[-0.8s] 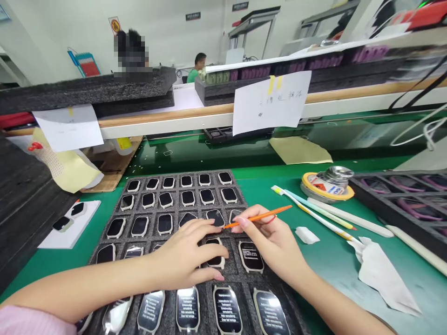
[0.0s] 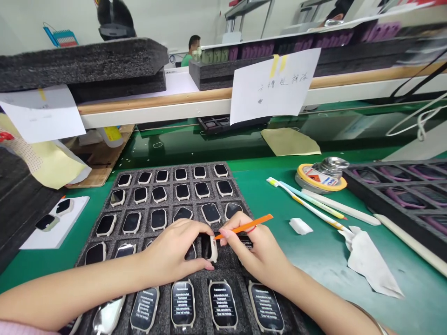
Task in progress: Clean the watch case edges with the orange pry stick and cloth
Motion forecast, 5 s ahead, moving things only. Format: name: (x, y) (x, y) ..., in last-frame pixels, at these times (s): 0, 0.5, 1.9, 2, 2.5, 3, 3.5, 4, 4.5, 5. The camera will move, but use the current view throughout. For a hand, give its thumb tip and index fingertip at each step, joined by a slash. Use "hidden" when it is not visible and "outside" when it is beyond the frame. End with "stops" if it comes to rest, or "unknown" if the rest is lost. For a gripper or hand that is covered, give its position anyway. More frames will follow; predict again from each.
orange pry stick: (244, 227) (307, 208) (276, 222) (276, 220) (301, 213) (286, 218) (281, 220) (277, 222) (274, 220) (237, 210)
black foam tray of silver watches: (170, 231) (170, 231) (170, 231) (170, 231) (168, 217) (167, 200) stops
silver smartwatch case: (209, 248) hidden hidden hidden (205, 210) stops
silver smartwatch case: (248, 252) (250, 251) (242, 247) (245, 248) (229, 209) stops
silver smartwatch case: (266, 306) (266, 306) (266, 306) (266, 306) (266, 306) (266, 306) (239, 247) stops
silver smartwatch case: (223, 304) (223, 304) (223, 304) (223, 304) (223, 304) (223, 304) (223, 304) (223, 304) (223, 304) (203, 247)
left hand: (213, 268)/(212, 238) (262, 282)/(257, 248) (248, 277)/(248, 243) (243, 302)/(247, 260) (205, 301)/(222, 269) (254, 281)/(252, 245) (245, 261)/(246, 242) (245, 263)/(243, 234) (230, 262)/(222, 240) (210, 263)/(215, 243)
right hand: (222, 228)/(223, 242) (279, 199)/(264, 204) (258, 217)/(254, 233) (259, 218)/(255, 234) (281, 203)/(265, 208) (270, 210)/(264, 218) (264, 214)/(260, 226) (258, 218)/(256, 228) (254, 218)/(256, 229) (223, 207)/(224, 215)

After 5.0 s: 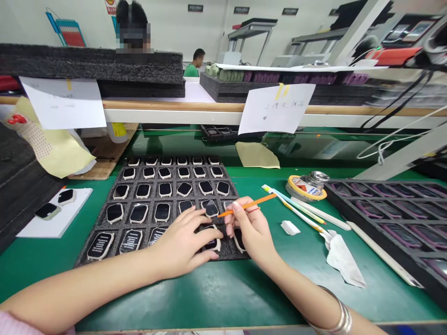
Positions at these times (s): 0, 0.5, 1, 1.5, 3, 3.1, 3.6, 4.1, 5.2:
orange pry stick: (247, 206) (239, 214) (242, 213) (210, 211) (180, 214) (181, 215) (171, 221) (152, 225) (130, 252)
silver smartwatch case: (157, 236) (157, 236) hidden hidden (150, 240) (149, 240) (150, 243) hidden hidden
silver smartwatch case: (131, 241) (131, 241) (131, 241) (131, 241) hidden hidden (123, 247) (124, 247) (120, 245)
left hand: (216, 255)/(221, 237) (213, 249)/(215, 233) (198, 256)/(194, 237) (188, 249)/(189, 235) (160, 255)/(159, 230) (160, 255)/(158, 230) (131, 263)/(134, 244) (131, 262)/(128, 234) (101, 249)/(107, 235)
right hand: (235, 201)/(233, 210) (224, 212)/(224, 222) (225, 212)/(227, 222) (197, 208)/(197, 218) (164, 218)/(167, 227) (164, 219)/(166, 228) (151, 222)/(152, 229) (134, 229)/(137, 237) (116, 251)/(115, 257)

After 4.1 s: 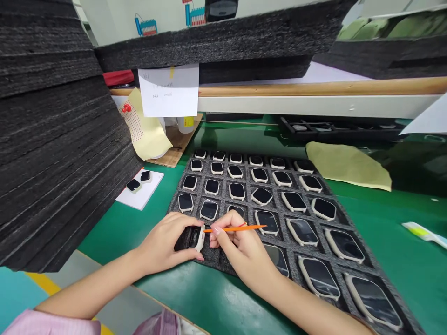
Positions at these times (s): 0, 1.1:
orange pry stick: (235, 229) (208, 249)
left hand: (203, 257)/(202, 227) (175, 232)/(179, 219)
right hand: (214, 226)/(214, 235) (193, 241)/(192, 247)

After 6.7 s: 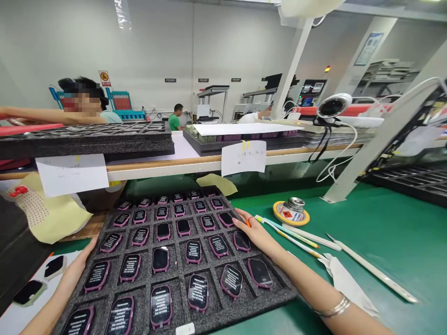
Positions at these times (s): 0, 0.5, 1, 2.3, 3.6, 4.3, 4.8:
orange pry stick: (247, 221) (280, 270) (280, 268) (240, 192) (223, 190) (220, 195) (208, 191)
black foam tray of purple watches: (176, 253) (176, 284) (176, 290) (178, 259) stops
purple smartwatch case: (195, 195) (195, 195) (195, 195) hidden (200, 211) (200, 209) (203, 212)
purple smartwatch case: (178, 197) (178, 197) (178, 197) (178, 197) hidden hidden (179, 215)
right hand: (231, 217)/(231, 209) (260, 254)/(252, 243) (261, 251)/(252, 236) (232, 185)/(228, 192) (213, 187)/(214, 194) (211, 194)/(212, 200) (196, 189)/(199, 194)

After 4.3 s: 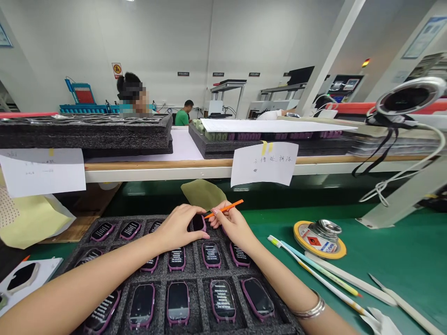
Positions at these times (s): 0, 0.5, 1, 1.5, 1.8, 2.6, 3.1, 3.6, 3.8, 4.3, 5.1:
orange pry stick: (223, 209) (209, 203) (197, 207) (194, 208) (199, 210) (198, 234) (196, 238) (249, 230) (252, 230) (246, 236) (238, 240)
left hand: (207, 234)/(206, 215) (180, 238)/(182, 228) (180, 235)/(178, 223) (179, 231)/(177, 220) (184, 274)/(185, 260) (178, 273)/(175, 245) (179, 277)/(175, 247) (186, 271)/(186, 248) (211, 263)/(213, 250) (214, 273)/(214, 254) (216, 276)/(214, 237)
right hand: (212, 208)/(214, 213) (194, 199)/(198, 206) (184, 203)/(183, 209) (180, 207)/(187, 213) (183, 208)/(191, 215) (186, 234)/(188, 241) (184, 236)/(186, 246) (230, 224)/(230, 228) (236, 225)/(235, 228) (231, 229)/(232, 238) (221, 236)/(223, 246)

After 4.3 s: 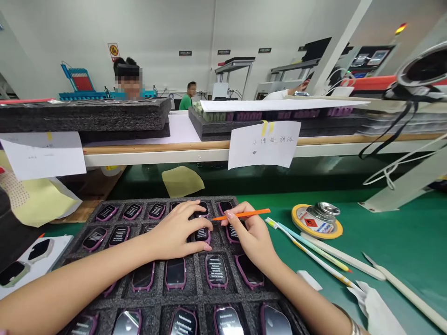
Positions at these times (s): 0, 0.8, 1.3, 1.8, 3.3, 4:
orange pry stick: (241, 215) (233, 219) (273, 211) (267, 215) (271, 210) (287, 249)
left hand: (209, 248)/(210, 232) (212, 251)/(211, 217) (233, 249)/(235, 229) (243, 251)/(239, 228) (280, 297)/(261, 272) (252, 290)/(246, 252)
right hand: (226, 209)/(227, 218) (216, 216)/(218, 225) (259, 205)/(255, 209) (252, 211)/(250, 214) (258, 205)/(257, 213) (272, 242)/(268, 253)

